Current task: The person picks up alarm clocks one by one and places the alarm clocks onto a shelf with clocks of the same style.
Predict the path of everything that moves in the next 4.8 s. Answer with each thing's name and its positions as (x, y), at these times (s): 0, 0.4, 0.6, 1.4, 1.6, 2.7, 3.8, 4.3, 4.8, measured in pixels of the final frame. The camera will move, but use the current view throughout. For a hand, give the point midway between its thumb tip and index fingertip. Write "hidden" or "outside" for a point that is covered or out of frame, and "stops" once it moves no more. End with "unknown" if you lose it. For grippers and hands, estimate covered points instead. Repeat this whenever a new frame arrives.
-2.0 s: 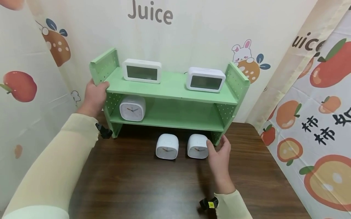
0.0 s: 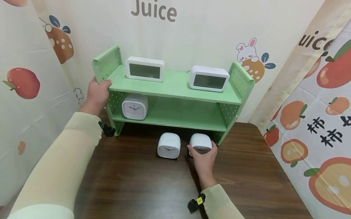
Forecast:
white square analog alarm clock: (201, 145) (201, 142) (201, 139) (191, 119) (185, 116) (174, 110) stops
right hand: (201, 144) (202, 141) (203, 138) (191, 116) (184, 111) (173, 106) (176, 107) (182, 113) (183, 125)

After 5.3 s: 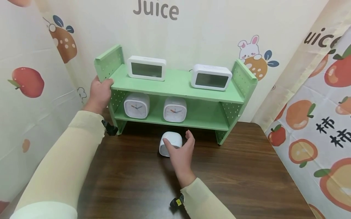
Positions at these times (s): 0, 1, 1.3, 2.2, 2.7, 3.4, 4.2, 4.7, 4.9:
white square analog alarm clock: (171, 144) (171, 143) (171, 143) (172, 142) (180, 141) (193, 138) (205, 128) (214, 122) (214, 119)
right hand: (176, 135) (170, 141) (171, 141) (171, 140) (179, 138) (193, 135) (207, 125) (217, 117) (216, 114)

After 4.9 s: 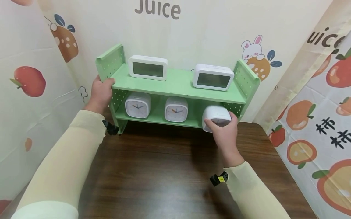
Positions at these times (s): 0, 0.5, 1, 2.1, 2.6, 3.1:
white square analog alarm clock: (216, 119) (214, 115) (211, 114) stops
right hand: (218, 114) (215, 111) (213, 108) (212, 107) (215, 109) (219, 113)

